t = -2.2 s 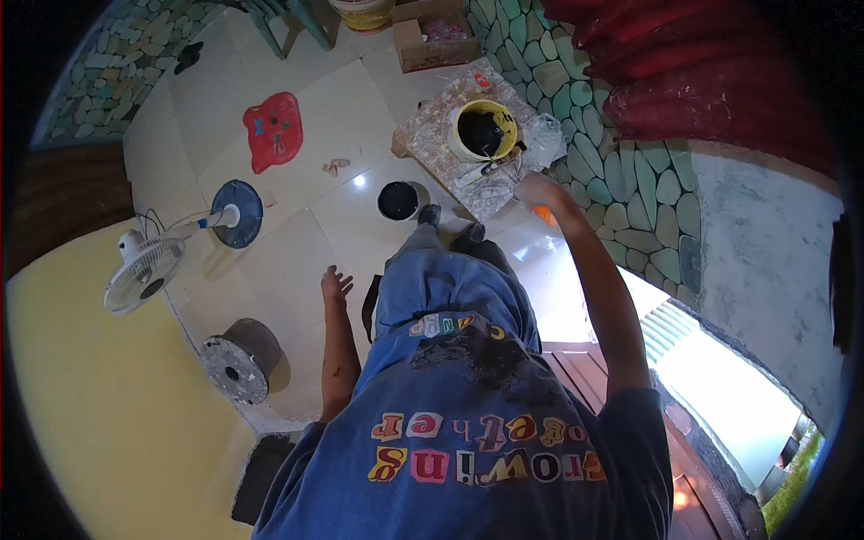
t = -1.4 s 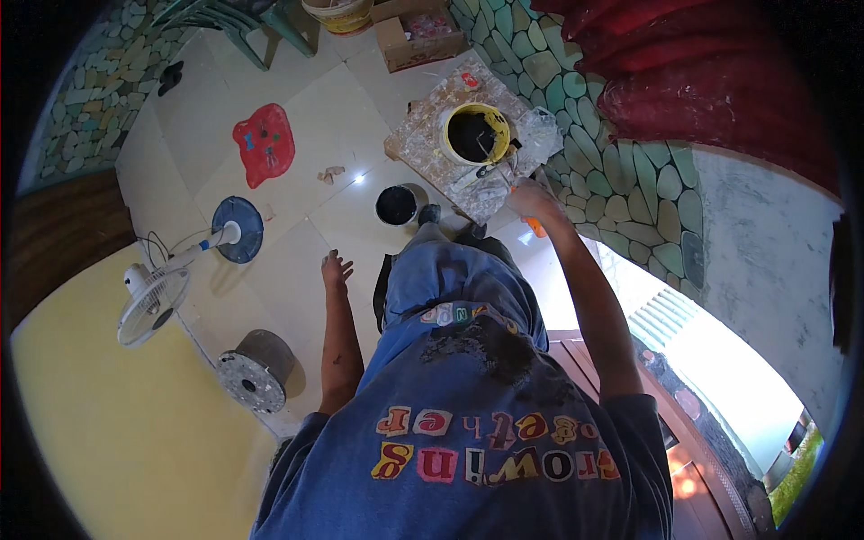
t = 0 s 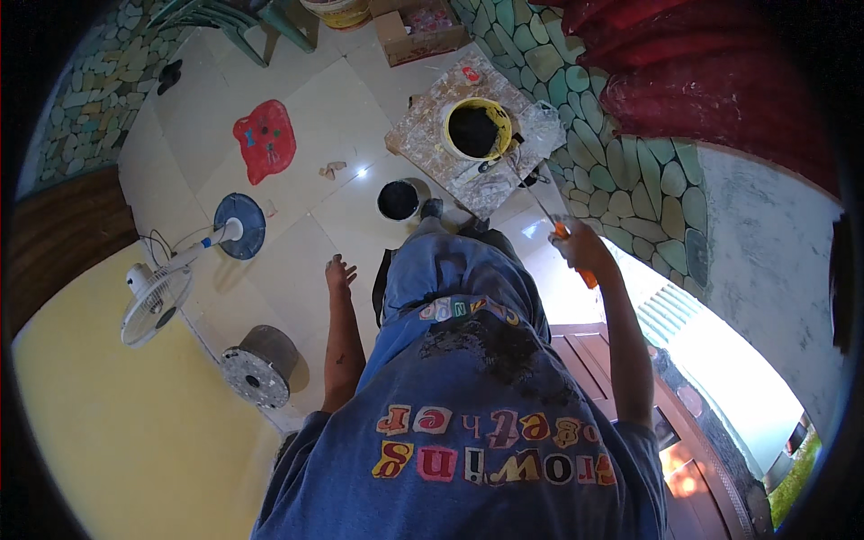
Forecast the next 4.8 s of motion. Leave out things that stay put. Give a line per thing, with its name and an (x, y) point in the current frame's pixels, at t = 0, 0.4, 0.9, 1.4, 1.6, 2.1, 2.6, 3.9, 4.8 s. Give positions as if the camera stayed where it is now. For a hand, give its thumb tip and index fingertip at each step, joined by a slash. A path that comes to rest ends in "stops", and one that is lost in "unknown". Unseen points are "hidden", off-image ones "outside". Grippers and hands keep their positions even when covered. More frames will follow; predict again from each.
paint roller with orange handle: (539, 202) (531, 232) (527, 230) (519, 227) (520, 227) (519, 228) (516, 227) (506, 234) (477, 277)
left hand: (337, 253)/(338, 254) (333, 247)/(332, 249) (325, 248)/(322, 250) (329, 260)/(326, 261) (331, 260)/(328, 259) (335, 257)/(332, 257) (334, 255)/(330, 255) (321, 255)/(317, 255) (326, 213)/(326, 206)
right hand: (553, 238)/(558, 234) (541, 275)/(542, 265) (533, 276)/(538, 275) (528, 270)/(536, 273) (528, 272)/(534, 275) (525, 272)/(531, 276) (522, 273)/(529, 276) (509, 278)/(515, 279) (462, 332)/(469, 328)

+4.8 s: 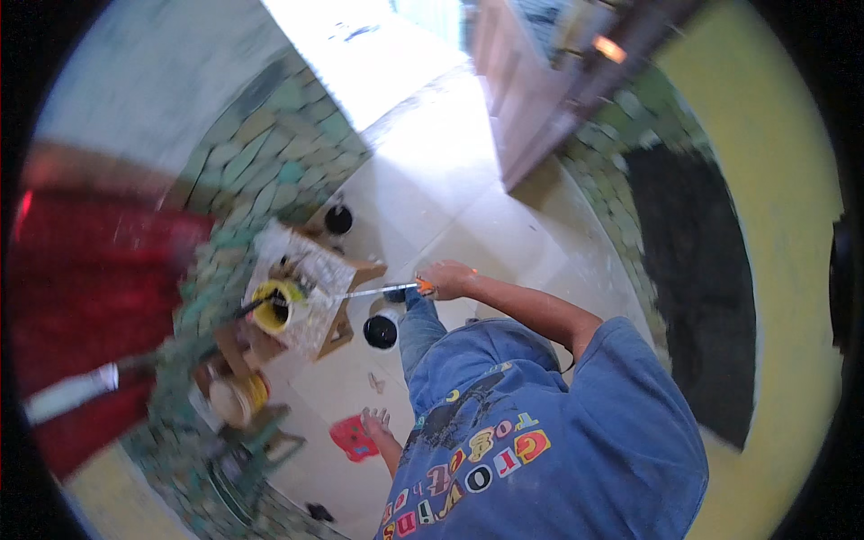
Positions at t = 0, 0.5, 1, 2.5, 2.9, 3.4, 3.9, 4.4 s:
paint roller with orange handle: (365, 292) (587, 278) (663, 268) (674, 193) (636, 138) (596, 84) (613, 102) (660, 186)
dark brown panelled wooden door: (553, 54) (553, 54) (553, 54) (553, 54) (527, 15) outside (406, 2) (398, 26)
left hand: (361, 404)/(364, 401) (428, 230)/(437, 228) (601, 204)/(600, 208) (659, 213)/(648, 201) (619, 106)/(592, 95) (589, 91)/(571, 75) (478, 61)/(443, 74) (402, 90)/(360, 110)
right hand: (432, 290)/(431, 280) (609, 360)/(618, 357) (646, 331)/(650, 332) (685, 252)/(685, 258) (648, 184)/(649, 189) (603, 125)/(606, 124) (630, 153)/(633, 156) (672, 237)/(676, 236)

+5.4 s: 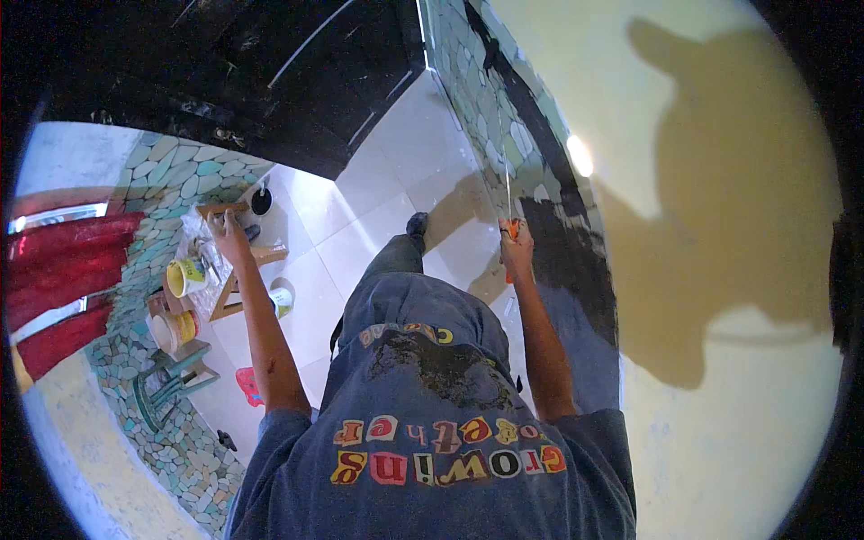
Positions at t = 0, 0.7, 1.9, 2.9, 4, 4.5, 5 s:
paint roller with orange handle: (508, 182) (486, 113) (465, 58) (465, 103) (425, 288) (426, 251) (460, 244)
dark brown panelled wooden door: (236, 74) (226, 48) (214, 54) (240, 17) outside outside outside
left hand: (235, 208)/(220, 207) (218, 111)/(205, 99) (233, 111)/(216, 96) (229, 102)/(216, 93) (279, 95)/(284, 88) (284, 98)/(288, 95) (345, 184)/(375, 180)
right hand: (507, 226)/(510, 233) (479, 158)/(486, 168) (465, 92)/(470, 100) (465, 148)/(475, 160) (386, 292)/(390, 288) (394, 251)/(404, 241) (396, 254)/(387, 247)

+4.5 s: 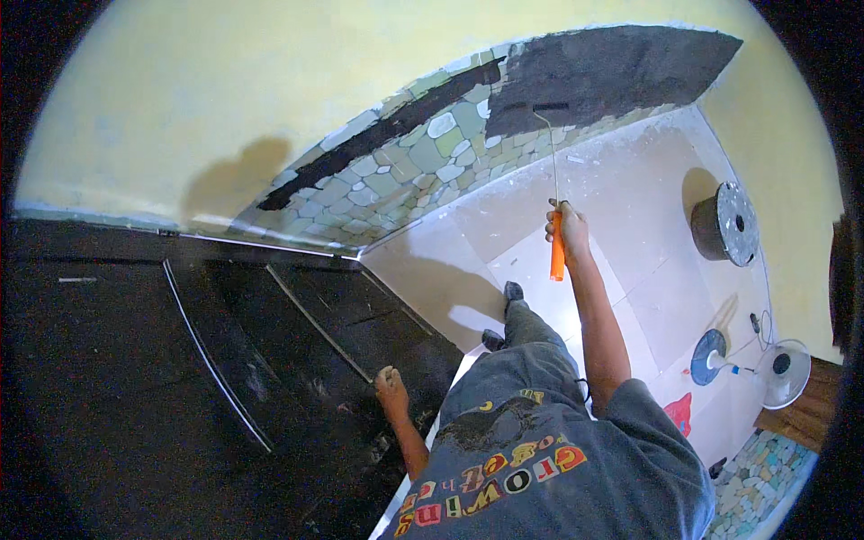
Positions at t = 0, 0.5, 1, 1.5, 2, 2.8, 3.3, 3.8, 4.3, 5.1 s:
paint roller with orange handle: (555, 175) (546, 137) (551, 129) (548, 130) (549, 131) (539, 135) (515, 148) (491, 164) (458, 184) (420, 209)
left hand: (393, 368)/(389, 367) (511, 237)/(502, 215) (582, 222)/(560, 183) (575, 226)/(557, 183) (569, 229)/(549, 185) (558, 231)/(538, 189) (548, 236)/(524, 196) (533, 251)/(507, 208) (504, 269)/(480, 225) (455, 294)/(447, 261)
right hand: (560, 204)/(548, 201) (565, 191)/(560, 199) (585, 184)/(584, 194) (582, 184)/(580, 191) (583, 177)/(586, 192) (576, 185)/(576, 194) (554, 199)/(553, 207) (524, 214)/(521, 223) (493, 233)/(492, 241) (449, 263)/(436, 261)

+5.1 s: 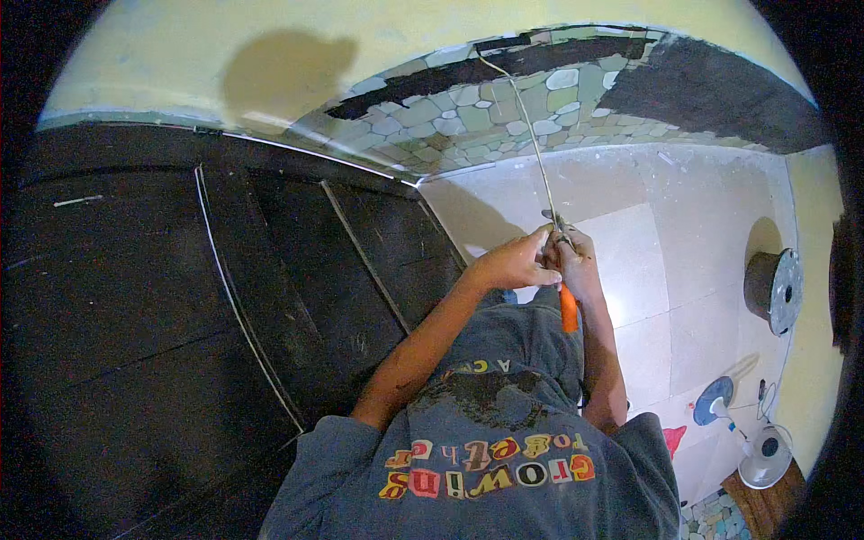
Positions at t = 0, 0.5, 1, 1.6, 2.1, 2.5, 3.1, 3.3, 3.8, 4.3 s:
paint roller with orange handle: (543, 170) (506, 177) (462, 188) (433, 195) (408, 201) (409, 206) (530, 198) (530, 179) (531, 160) (528, 146)
left hand: (558, 280)/(553, 237) (523, 283)/(518, 246) (485, 286)/(484, 246) (453, 288)/(457, 251) (433, 291)/(435, 253) (442, 296)/(446, 256) (530, 295)/(538, 280) (527, 272)/(540, 272) (555, 269)/(543, 265) (548, 251)/(542, 249)
right hand: (557, 242)/(544, 234) (520, 248)/(511, 235) (483, 251)/(475, 240) (455, 250)/(452, 250) (430, 261)/(426, 257) (439, 268)/(438, 265) (537, 264)/(527, 255) (535, 242)/(527, 234) (537, 182)/(528, 181) (525, 162)/(520, 168)

